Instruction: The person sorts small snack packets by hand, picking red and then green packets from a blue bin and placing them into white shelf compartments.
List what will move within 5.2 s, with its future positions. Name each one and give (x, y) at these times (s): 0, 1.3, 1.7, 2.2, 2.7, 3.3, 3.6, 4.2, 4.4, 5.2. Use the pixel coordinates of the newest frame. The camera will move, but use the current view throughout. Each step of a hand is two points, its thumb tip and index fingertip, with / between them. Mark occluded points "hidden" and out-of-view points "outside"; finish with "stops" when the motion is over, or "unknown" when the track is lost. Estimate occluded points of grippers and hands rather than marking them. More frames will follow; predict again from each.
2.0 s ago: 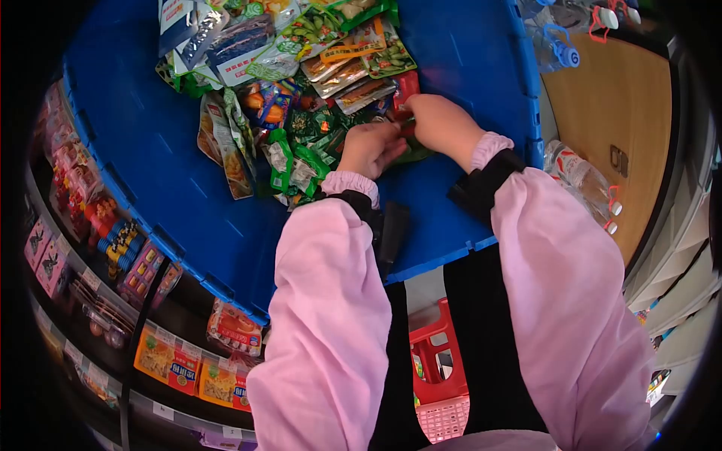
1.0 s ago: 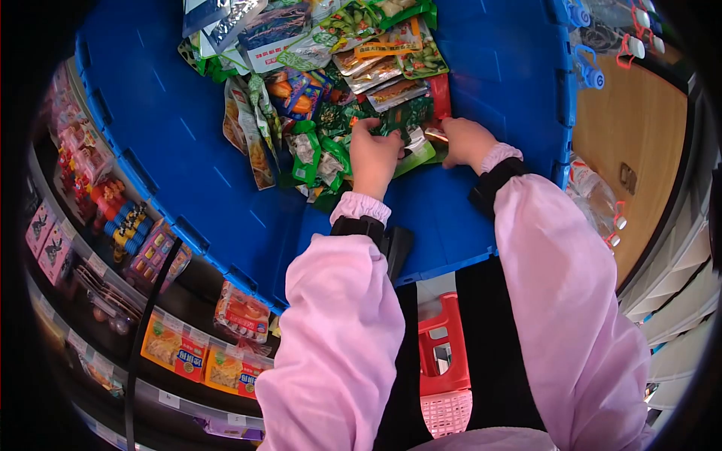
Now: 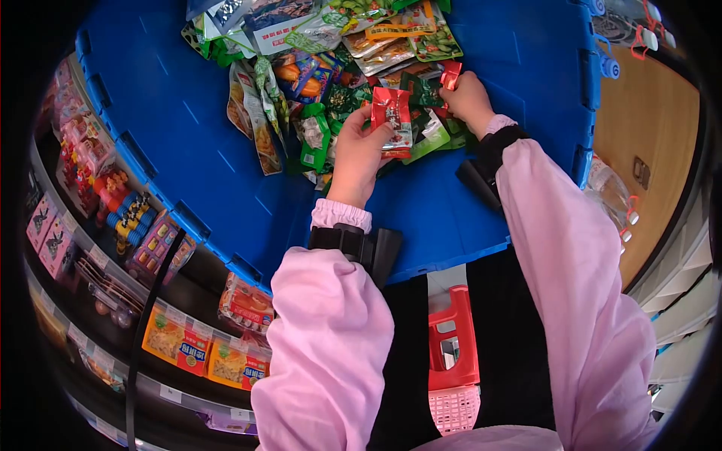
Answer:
bunch of small red snack packets: (391, 122) (383, 124) (406, 119) hidden hidden hidden hidden hidden (712, 205) (710, 198)
left hand: (388, 125)/(384, 111) (383, 129)/(380, 115) (399, 129)/(398, 103) (505, 308)/(541, 226) unknown
right hand: (440, 89)/(455, 84) (443, 112)/(445, 111) (452, 139)/(455, 131) unknown

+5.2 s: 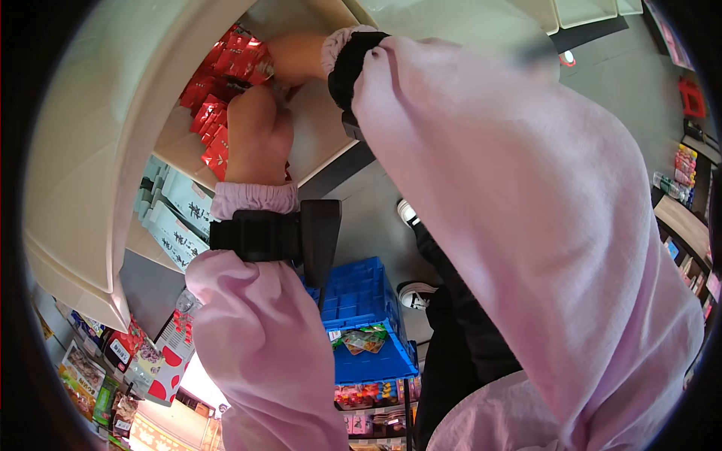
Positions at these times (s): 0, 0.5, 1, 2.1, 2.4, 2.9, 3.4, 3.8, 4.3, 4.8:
bunch of small red snack packets: (244, 59) (247, 66) (250, 101) stops
bunch of small red snack packets: hidden hidden hidden hidden hidden (346, 299) (354, 328) (359, 331) (361, 332) (359, 343)
left hand: (272, 89)/(274, 83) (268, 87)/(266, 75) (309, 253)/(286, 222) (365, 362)/(363, 356) (358, 334)/(357, 327) (356, 323)/(359, 317) (355, 327)/(357, 322) (357, 331)/(360, 326) (359, 333)/(357, 329) (352, 343)/(358, 334)
right hand: (284, 86)/(284, 70) (263, 92)/(263, 88) (351, 189)/(317, 147) (362, 335)/(359, 328) (352, 293)/(349, 288) (360, 307)/(360, 301) (353, 325)/(351, 324) (354, 315)/(353, 314) (352, 315)/(352, 313) (359, 343)/(357, 344)

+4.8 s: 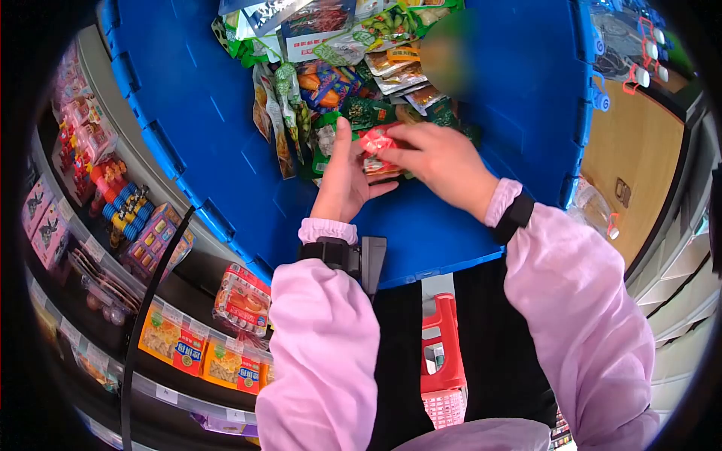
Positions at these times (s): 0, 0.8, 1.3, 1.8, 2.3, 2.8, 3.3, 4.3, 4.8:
bunch of small red snack packets: (380, 152) hidden hidden hidden (687, 322) (690, 246) (685, 238) hidden hidden
bright green packet with clear window: (360, 163) (360, 163) (360, 163) (360, 163) (360, 163) (360, 163) (360, 163) (360, 163) (345, 158)

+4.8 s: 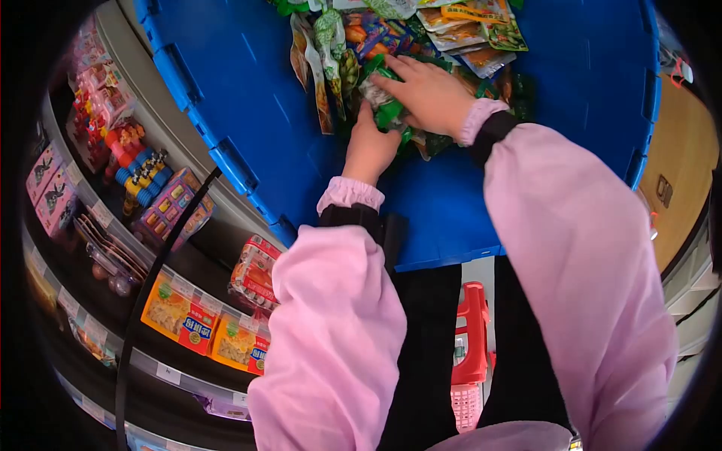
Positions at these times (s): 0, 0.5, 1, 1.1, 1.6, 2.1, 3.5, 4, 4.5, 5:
white and yellow chicken feet snack pouch: hidden hidden hidden hidden hidden hidden outside (391, 59) (394, 94) (385, 85)
bright green packet with clear window: (379, 90) (418, 67) (440, 73) (446, 75) (469, 85) (470, 74) stops
bright green packet with clear window: (393, 115) (492, 126) (516, 122) stops
pale green and silver snack pouch: hidden hidden hidden hidden hidden outside outside outside outside (338, 5)
clear packet of brown tofu snack: hidden hidden hidden hidden hidden hidden hidden (348, 23) (369, 44) (369, 44)
left hand: (397, 131)/(365, 100) (488, 144)/(475, 103) (381, 116)/(372, 97) (381, 117)/(373, 95) (373, 123)/(367, 98) (386, 49)/(381, 51) (389, 7)/outside (370, 85)/(377, 55) (386, 112)/(383, 82) (381, 44)/(384, 18)
right hand: (412, 110)/(378, 74) (459, 85)/(437, 67) (478, 82)/(440, 67) (487, 80)/(452, 68) (487, 77)/(470, 78) (446, 31)/(431, 11) (447, 16)/(446, 1) (430, 81)/(419, 74) (431, 138)/(413, 122) (434, 30)/(429, 24)

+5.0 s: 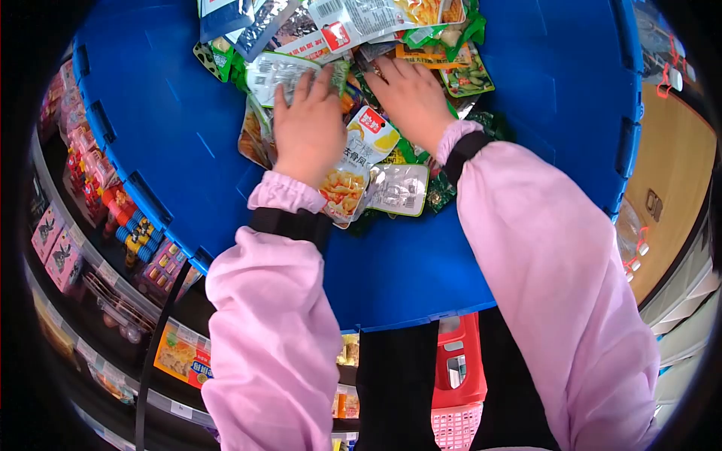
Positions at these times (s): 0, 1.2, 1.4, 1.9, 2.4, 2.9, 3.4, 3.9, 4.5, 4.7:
bunch of small dark green snack packets: hidden (360, 147) (355, 146) (319, 192) (301, 209) (360, 227) (381, 187) (422, 294) outside hidden
long silver and orange snack pouch: (384, 14) (388, 31) (385, 19) (374, 26) stops
silver vacuum packet with green edge: (396, 188) (396, 188) (396, 188) (396, 188) (392, 187) (402, 189) (412, 191) (412, 191) hidden hidden
left hand: (331, 117)/(333, 87) (361, 147)/(367, 142) (358, 150)/(364, 144) (320, 195)/(324, 183) (298, 220)/(300, 204) (339, 213)/(344, 200) (380, 182)/(382, 170) (414, 279)/(399, 260) outside unknown
right hand: (385, 92)/(379, 85) (417, 81)/(398, 77) (427, 58)/(400, 54) (405, 181)/(386, 160) (363, 230)/(360, 224) (370, 224)/(369, 216) (470, 132)/(478, 116) (499, 292)/(484, 274) unknown

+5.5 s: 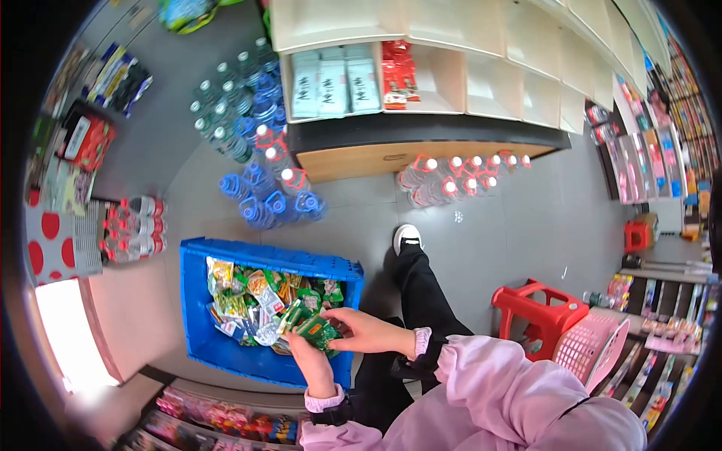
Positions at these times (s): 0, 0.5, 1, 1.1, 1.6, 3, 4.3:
bunch of small dark green snack packets: (309, 328) (422, 181) (451, 89) (452, 84) (451, 85) (434, 55) (430, 57)
left hand: (293, 329)/(297, 315) (424, 186)/(412, 172) (452, 88)/(446, 88) (451, 81)/(446, 83) (449, 80)/(447, 81) (437, 64)/(432, 59) (418, 52)/(422, 55)
right hand: (333, 345)/(323, 317) (436, 200)/(426, 184) (459, 100)/(454, 99) (458, 93)/(452, 94) (454, 96)/(452, 90) (428, 63)/(427, 63) (425, 67)/(422, 68)

